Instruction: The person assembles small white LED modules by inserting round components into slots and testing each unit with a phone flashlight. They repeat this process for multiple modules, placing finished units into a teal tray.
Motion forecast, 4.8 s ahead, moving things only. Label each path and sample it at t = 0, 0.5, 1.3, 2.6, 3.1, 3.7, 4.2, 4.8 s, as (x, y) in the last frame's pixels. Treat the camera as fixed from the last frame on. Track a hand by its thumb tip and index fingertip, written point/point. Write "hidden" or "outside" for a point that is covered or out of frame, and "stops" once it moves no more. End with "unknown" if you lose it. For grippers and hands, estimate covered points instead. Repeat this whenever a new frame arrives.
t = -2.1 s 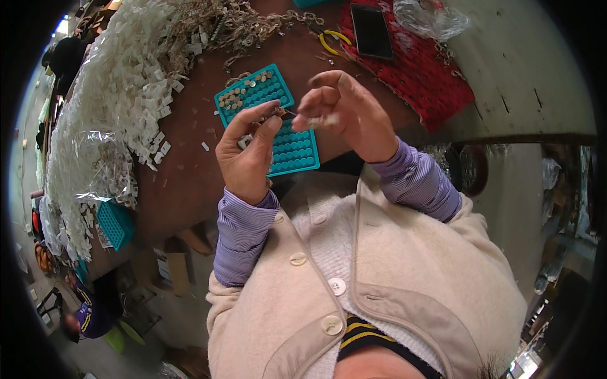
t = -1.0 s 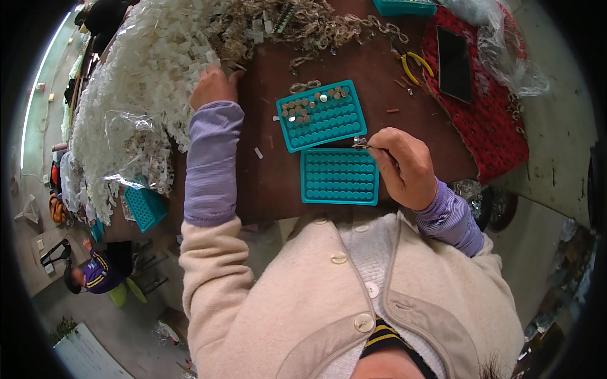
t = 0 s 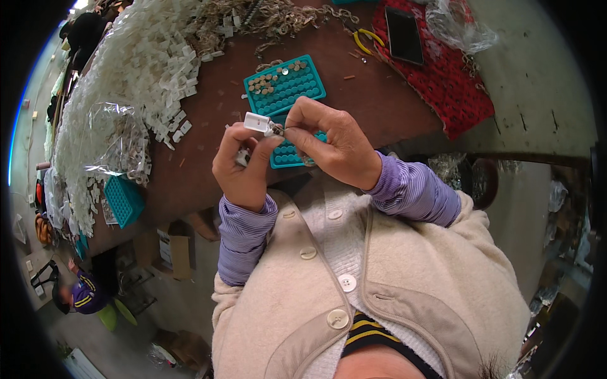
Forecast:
bunch of assembled white LED modules: (242, 157) (254, 158) (258, 146) (251, 147) (231, 144) (261, 140) (266, 144) (353, 104)
coiled LED wire string: (279, 130) (292, 150) (302, 146) (286, 138) (263, 123) (301, 140) (306, 143) (387, 105)
white hinged battery case: (258, 123) (275, 135) (281, 111) (270, 109) (244, 107) (286, 103) (300, 114) (371, 82)
left hand: (275, 137)/(259, 133) (292, 153)/(275, 142) (277, 124)/(280, 120) (275, 128)/(273, 116) (250, 121)/(250, 112) (287, 120)/(285, 106) (292, 126)/(297, 110) (362, 76)/(368, 83)
right hand: (289, 134)/(294, 135) (299, 154)/(300, 147) (297, 125)/(297, 112) (281, 119)/(274, 112) (271, 97)/(264, 89) (299, 108)/(298, 90) (310, 108)/(316, 97) (410, 96)/(420, 91)

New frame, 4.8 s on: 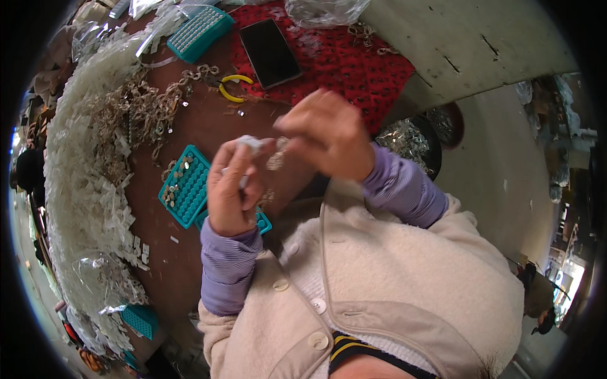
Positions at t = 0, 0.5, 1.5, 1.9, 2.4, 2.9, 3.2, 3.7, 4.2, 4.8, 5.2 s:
bunch of assembled white LED modules: (243, 180) (212, 202) (208, 226) (195, 214) (154, 247) (174, 258) (184, 254) (175, 256) (167, 258) (187, 268) (191, 265)
coiled LED wire string: (276, 157) (258, 177) (251, 219) (231, 212) (182, 251) hidden hidden hidden hidden hidden hidden
white hinged battery case: (249, 144) (235, 171) (226, 200) (207, 189) (160, 241) (171, 245) hidden hidden hidden hidden hidden
coiled LED wire string: hidden hidden hidden hidden (148, 163) (186, 219) (190, 219) (213, 179) (168, 242) (205, 246) (207, 236)
white hinged battery case: hidden hidden hidden hidden hidden hidden hidden hidden (168, 215) (190, 239) (190, 237)
left hand: (235, 147)/(246, 147) (236, 177)/(238, 161) (223, 202)/(227, 189) (202, 193)/(212, 183) (134, 234)/(144, 221) (177, 226)/(161, 219) (191, 223)/(180, 217) (127, 180)/(122, 179) (175, 237)/(169, 223) (205, 246)/(185, 245) (204, 243)/(195, 233)
right hand: (296, 131)/(302, 120) (334, 79)/(338, 77) (237, 204)/(240, 199) (213, 191)/(210, 186) (153, 171)/(151, 156) (203, 218)/(195, 207) (203, 216)/(201, 214) (223, 179)/(219, 175) (178, 241)/(180, 237) (212, 245)/(214, 247) (214, 229)/(208, 231)

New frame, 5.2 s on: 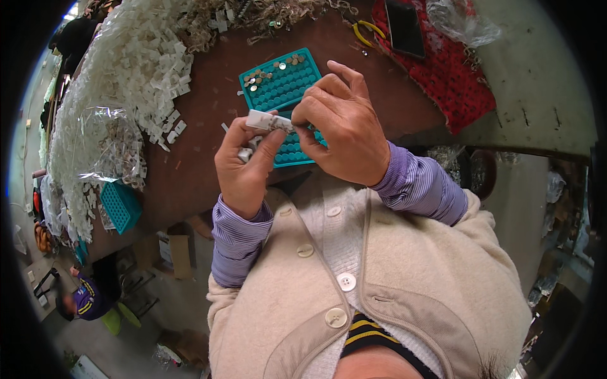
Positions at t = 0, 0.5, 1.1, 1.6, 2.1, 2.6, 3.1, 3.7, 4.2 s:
bunch of assembled white LED modules: (247, 152) (273, 139) (237, 122) (277, 122) (235, 128) (271, 124) (274, 125) (327, 104) (328, 70)
coiled LED wire string: (291, 128) (311, 139) (283, 106) (325, 110) (271, 124) (317, 117) (313, 131) (366, 118) (372, 73)
white hinged battery case: (267, 121) (303, 100) (256, 83) (305, 83) (255, 88) (299, 86) (305, 92) (364, 88) (357, 58)
left hand: (280, 134)/(274, 122) (303, 120)/(301, 114) (252, 95)/(260, 85) (315, 108)/(302, 86) (254, 102)/(260, 95) (309, 110)/(301, 92) (302, 107)/(304, 97) (362, 93)/(356, 91) (357, 58)/(356, 54)
right hand: (304, 125)/(303, 121) (316, 122)/(321, 117) (299, 64)/(298, 63) (321, 92)/(318, 82) (303, 53)/(297, 47) (310, 97)/(316, 83) (326, 92)/(322, 67) (373, 104)/(392, 99) (433, 56)/(436, 53)

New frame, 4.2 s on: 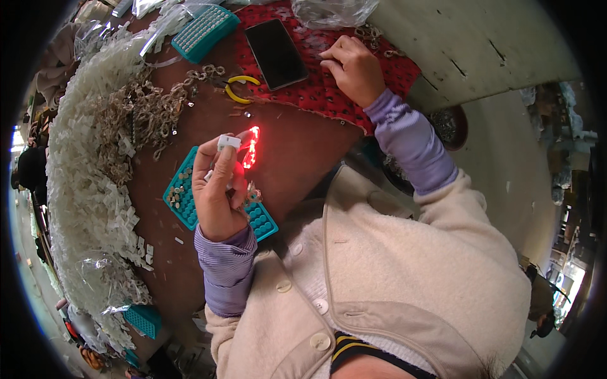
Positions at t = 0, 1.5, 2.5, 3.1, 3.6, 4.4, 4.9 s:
bunch of assembled white LED modules: (210, 176) (214, 203) (202, 230) (144, 201) (129, 183) (136, 192) (206, 261)
coiled LED wire string: (250, 148) (225, 194) hidden hidden hidden hidden hidden
white hinged battery case: (229, 143) (210, 179) hidden hidden hidden hidden hidden
coiled LED wire string: hidden hidden (227, 166) (223, 191) (210, 197) (209, 212) (202, 263)
white hinged battery case: hidden hidden hidden hidden hidden (146, 178) (202, 234)
left hand: (227, 146)/(228, 137) (181, 177)/(209, 175) (217, 206)/(211, 201) (155, 187)/(152, 177) (133, 173)/(132, 171) (147, 178)/(144, 172) (214, 252)/(205, 235)
right hand: (323, 61)/(324, 55) (221, 110)/(224, 106) (231, 161)/(230, 144) (233, 190)/(230, 186) (218, 190)/(215, 190) (221, 209)/(218, 210) (206, 263)/(206, 259)

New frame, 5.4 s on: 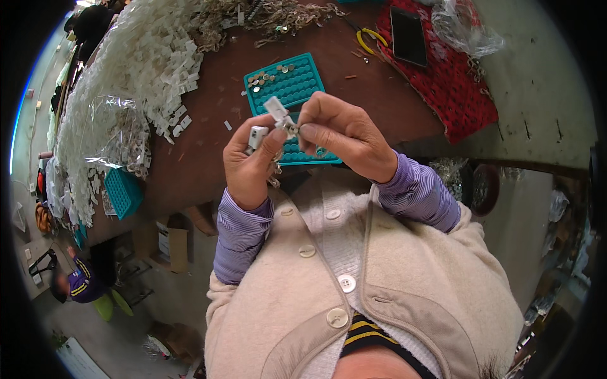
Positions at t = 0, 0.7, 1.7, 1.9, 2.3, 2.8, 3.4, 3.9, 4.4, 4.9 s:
bunch of assembled white LED modules: (257, 138) (253, 160) (270, 143) (263, 138) (254, 132) (232, 115) (272, 122) (230, 120) (269, 115) (258, 120)
coiled LED wire string: (295, 131) (291, 158) (317, 137) (310, 135) (293, 147) (277, 123) (304, 143) (259, 132) (299, 138) (289, 136)
white hinged battery case: (279, 112) (276, 141) (295, 122) (287, 121) (280, 105) (252, 88) (297, 93) (247, 93) (292, 90) (277, 94)
left hand: (279, 132)/(277, 121) (292, 167)/(268, 150) (301, 134)/(298, 132) (287, 128)/(290, 129) (277, 124)/(279, 116) (241, 101)/(252, 92) (300, 119)/(294, 101) (245, 108)/(249, 102) (295, 111)/(291, 96) (277, 110)/(277, 100)
right hand: (303, 131)/(304, 132) (303, 159)/(305, 156) (327, 133)/(335, 131) (316, 136)/(321, 134) (292, 129)/(293, 120) (285, 75)/(286, 69) (307, 107)/(299, 98) (276, 79)/(273, 73) (298, 103)/(298, 91) (303, 118)/(272, 103)

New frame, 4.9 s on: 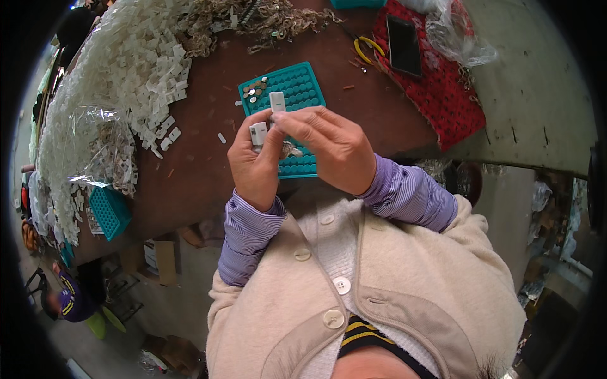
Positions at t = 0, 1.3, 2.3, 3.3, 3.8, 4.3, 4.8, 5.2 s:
bunch of assembled white LED modules: (258, 135) (352, 86) (343, 102) (329, 125) (306, 119) (283, 96) (299, 109) (285, 119)
coiled LED wire string: (291, 151) (384, 115) (387, 126) (353, 151) (343, 143) (314, 120) (323, 142) (302, 130)
white hinged battery case: (278, 106) (370, 85) (365, 99) (363, 124) (339, 115) (315, 94) (330, 106) (292, 101)
left hand: (279, 124)/(277, 112) (369, 83)/(369, 81) (359, 96)/(362, 89) (352, 123)/(355, 116) (328, 115)/(335, 108) (304, 91)/(311, 90) (322, 107)/(324, 108) (264, 88)/(289, 103)
right hand: (307, 133)/(278, 118) (425, 85)/(429, 79) (444, 88)/(444, 88) (376, 132)/(388, 130) (353, 114)/(358, 111) (340, 96)/(348, 91) (338, 112)/(350, 107) (328, 64)/(328, 61)

